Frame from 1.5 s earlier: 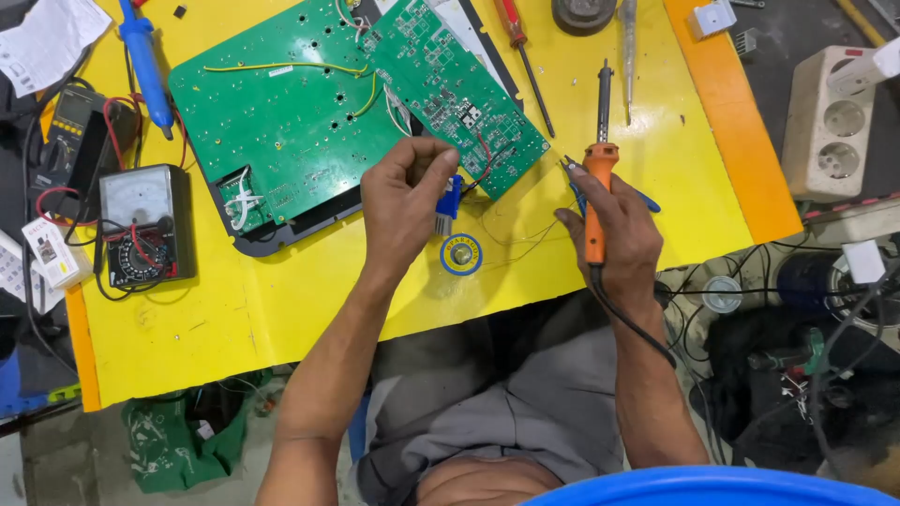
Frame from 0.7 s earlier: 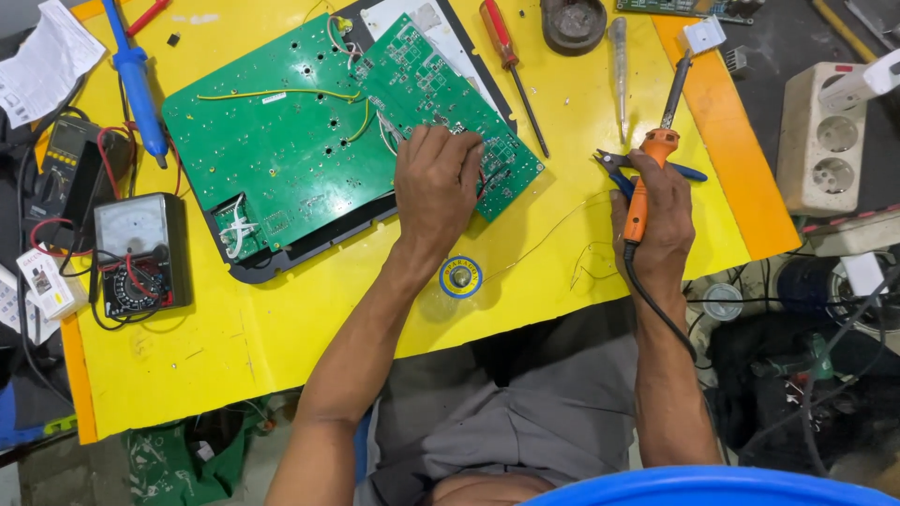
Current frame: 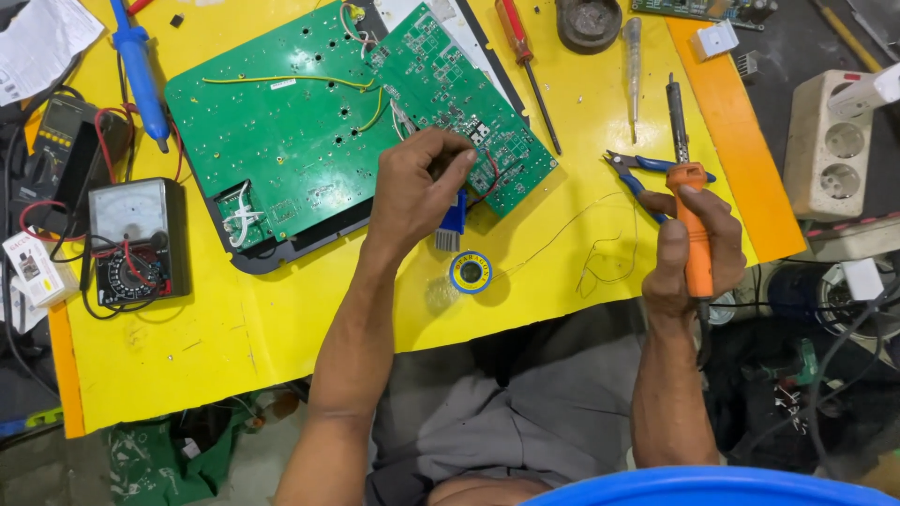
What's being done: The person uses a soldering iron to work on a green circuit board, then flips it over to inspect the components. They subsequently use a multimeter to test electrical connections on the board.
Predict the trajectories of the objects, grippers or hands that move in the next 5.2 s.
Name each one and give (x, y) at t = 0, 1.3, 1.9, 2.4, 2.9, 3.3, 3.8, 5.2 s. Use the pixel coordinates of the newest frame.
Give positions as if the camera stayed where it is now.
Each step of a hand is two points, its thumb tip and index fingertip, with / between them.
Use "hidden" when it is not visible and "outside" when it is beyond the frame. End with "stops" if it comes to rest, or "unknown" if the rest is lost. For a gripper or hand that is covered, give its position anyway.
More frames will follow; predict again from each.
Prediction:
orange soldering iron: (689, 190) (558, 209) (550, 208) (553, 208) (575, 191) (678, 52) (644, 16) (643, 15)
left hand: (471, 152)/(473, 156) (435, 165)/(436, 163) (443, 168)/(440, 170) (440, 166)/(439, 169) (444, 162)/(440, 166) (445, 163)/(439, 173) (443, 168)/(437, 176) (433, 145)/(430, 156)
right hand: (674, 227)/(687, 193) (544, 209)/(552, 203) (539, 209)/(546, 199) (544, 205)/(549, 198) (565, 194)/(578, 181) (675, 55)/(690, 35) (612, 54)/(625, 32) (486, 94)/(497, 71)

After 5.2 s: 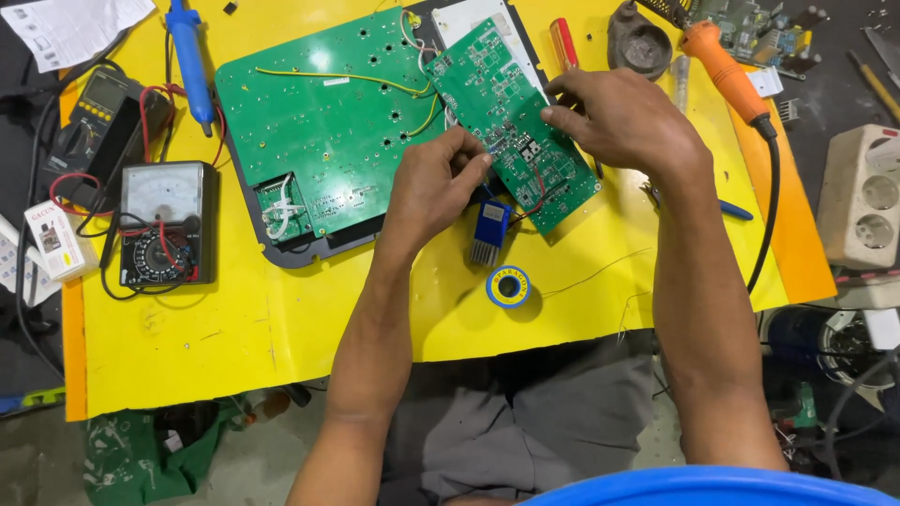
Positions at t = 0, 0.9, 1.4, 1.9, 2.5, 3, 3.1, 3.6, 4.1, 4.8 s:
narrow green circuit board: (512, 124) (502, 120) (504, 103) (494, 90) (491, 87) (494, 76) (495, 76) (485, 72) stops
small blue module with heatsink: (489, 229) (490, 225) (530, 216) (537, 212) (539, 192) (554, 154) (552, 155) stops
left hand: (487, 157)/(481, 167) (472, 125)/(462, 102) (395, 106)/(399, 91) (440, 66)/(402, 17) (402, 60)/(397, 43) (382, 72)/(385, 61) (385, 70)/(394, 58) (381, 89)/(388, 74) (387, 87)/(390, 72) (363, 97)/(373, 79)
right hand: (545, 114)/(554, 93) (481, 183)/(541, 63) (503, 158)/(545, 47) (506, 150)/(527, 40) (526, 103)/(565, 10) (588, 64)/(581, 58) (590, 61)/(583, 54) (590, 52)/(577, 38) (606, 48)/(585, 49) (623, 53)/(594, 14)

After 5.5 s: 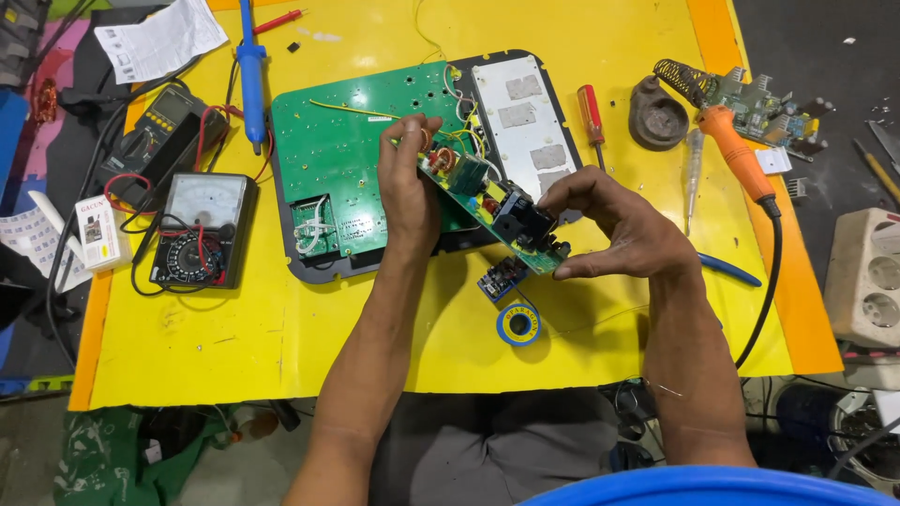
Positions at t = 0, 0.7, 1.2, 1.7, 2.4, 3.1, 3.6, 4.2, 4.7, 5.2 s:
narrow green circuit board: (489, 204) (526, 143) (527, 138) (523, 141) (526, 144) (527, 145) (537, 137) stops
small blue module with heatsink: (502, 278) (573, 212) (574, 210) (572, 211) (570, 213) (565, 225) (571, 222) (572, 223) (579, 219) (581, 216)
left hand: (411, 126)/(418, 121) (426, 126)/(403, 94) (433, 125)/(407, 95) (437, 126)/(408, 98) (440, 129)/(414, 99) (421, 134)/(412, 112) (302, 146)/(251, 141) (287, 137)/(256, 139) (306, 152)/(266, 158) (328, 140)/(278, 127)
right hand: (565, 272)/(552, 205) (641, 125)/(613, 102) (642, 106)/(608, 105) (634, 106)/(600, 109) (610, 120)/(592, 114) (583, 132)/(584, 136) (593, 134)/(609, 123) (607, 135)/(621, 113) (608, 119)/(629, 95) (613, 114)/(638, 87)

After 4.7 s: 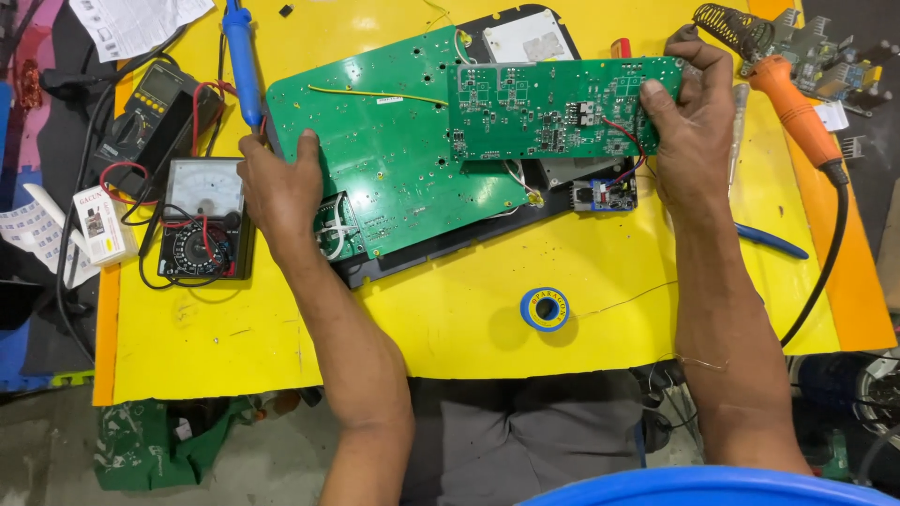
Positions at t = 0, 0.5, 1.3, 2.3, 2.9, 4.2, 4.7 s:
narrow green circuit board: (565, 110) (565, 110) (568, 115) (552, 117) (562, 107) (562, 98) (569, 72)
large green circuit board on black base: (394, 146) (399, 149) (401, 152) (401, 152) (402, 152) (398, 146) (414, 140)
small blue module with heatsink: (605, 194) (608, 191) (620, 182) (618, 207) (618, 207) (622, 181) (613, 158)
red-handled screwdriver: (620, 49) (620, 49) (620, 49) (620, 49) (601, 68) (679, 158) (679, 158)
left hand: (306, 133)/(264, 141) (329, 120)/(274, 107) (450, 113)/(448, 106) (421, 112)/(414, 89) (461, 258)/(449, 216) (467, 248)/(451, 210) (488, 229)/(473, 193)
right hand: (646, 83)/(672, 53) (654, 77)/(685, 43) (677, 118)/(678, 53) (634, 111)/(657, 83) (685, 152)/(680, 124) (596, 202)/(637, 169) (594, 159)/(627, 150)

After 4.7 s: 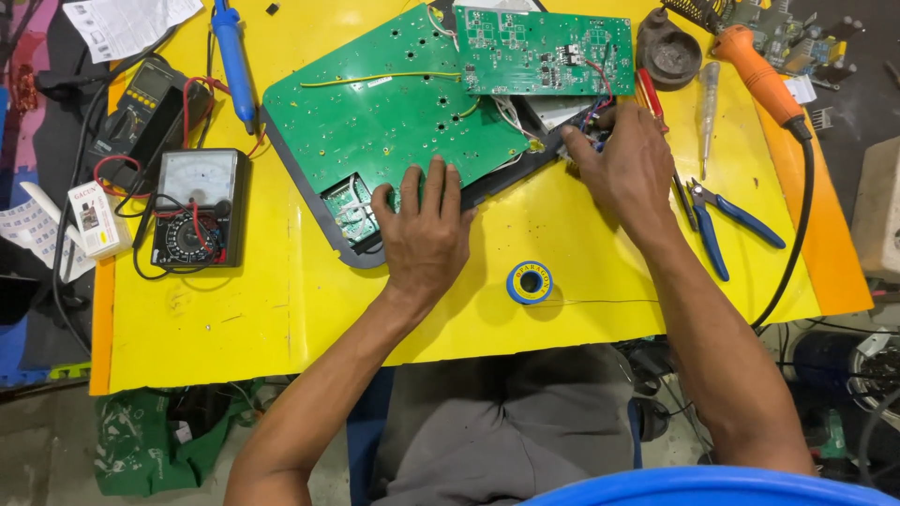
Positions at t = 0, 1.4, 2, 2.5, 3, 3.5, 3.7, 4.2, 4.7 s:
narrow green circuit board: (544, 53) (483, 10) (453, 18) (450, 13) (440, 17) stops
large green circuit board on black base: (397, 122) (415, 132) (438, 133) (443, 137) stops
small blue module with heatsink: (591, 136) (556, 43) (530, 13) stops
left hand: (471, 206)/(454, 170) (320, 132)/(295, 155) (359, 160)/(316, 186) (389, 139)/(339, 131) (407, 142)/(348, 94) (426, 158)/(384, 96) (426, 149)/(383, 98) (337, 108)/(314, 81) (255, 161)/(177, 144)
right hand: (571, 135)/(603, 126) (534, 105)/(538, 112) (538, 78)/(538, 74) (517, 88)/(538, 74) (511, 113)/(535, 87) (512, 112)/(541, 88) (514, 99)/(535, 73) (471, 119)/(489, 72) (477, 151)/(484, 124)

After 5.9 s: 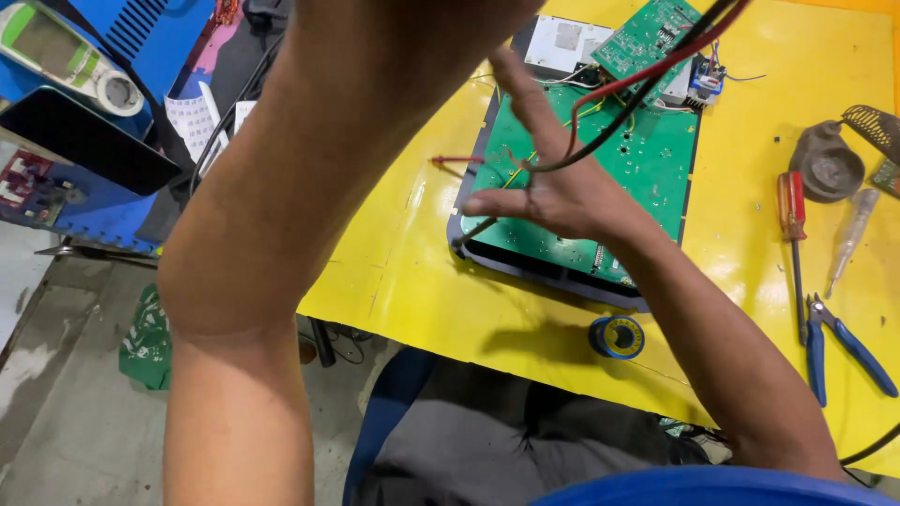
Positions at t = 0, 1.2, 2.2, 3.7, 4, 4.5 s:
red test probe with lead: hidden (694, 200) (522, 121) (546, 111) (564, 148) (431, 55)
black test probe with lead: hidden (753, 151) (652, 187) (674, 156) (598, 220) (691, 116)
right hand: (468, 215)/(493, 68) (745, 110)/(710, 128) (656, 147)/(637, 149) (679, 182)/(669, 120) (577, 235)/(562, 163) (682, 144)/(702, 108)

